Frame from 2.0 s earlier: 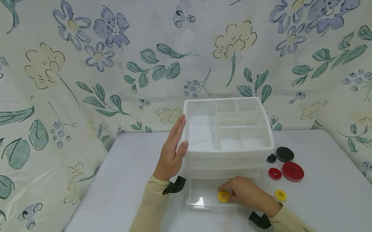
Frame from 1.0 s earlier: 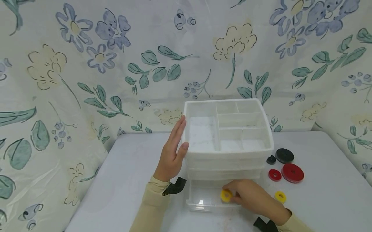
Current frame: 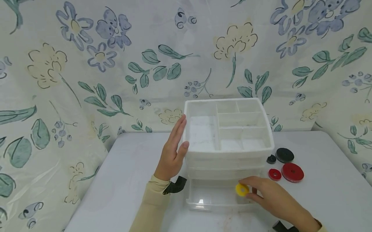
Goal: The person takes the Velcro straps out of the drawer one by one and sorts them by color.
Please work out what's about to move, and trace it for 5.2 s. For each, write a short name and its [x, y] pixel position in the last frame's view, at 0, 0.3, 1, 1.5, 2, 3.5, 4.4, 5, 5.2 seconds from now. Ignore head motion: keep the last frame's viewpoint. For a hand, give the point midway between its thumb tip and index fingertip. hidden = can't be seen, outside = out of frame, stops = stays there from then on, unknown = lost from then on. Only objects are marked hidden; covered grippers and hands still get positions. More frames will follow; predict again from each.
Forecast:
yellow rolled Velcro strap: [242, 189] [248, 192] [265, 189] [281, 190] [293, 191] [298, 195] stops
right hand: [231, 190] [237, 193] [254, 191] [270, 191] [282, 192] [288, 198] [291, 196] [281, 192] [275, 193]

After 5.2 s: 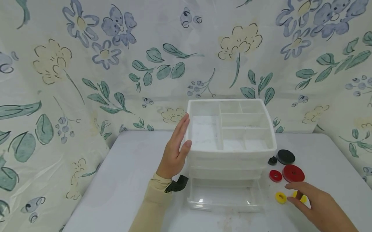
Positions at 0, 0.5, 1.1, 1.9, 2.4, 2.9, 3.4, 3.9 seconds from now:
right hand: [276, 194] [259, 198] [243, 202] [228, 208] [224, 210] [222, 208] [221, 203] [222, 198]

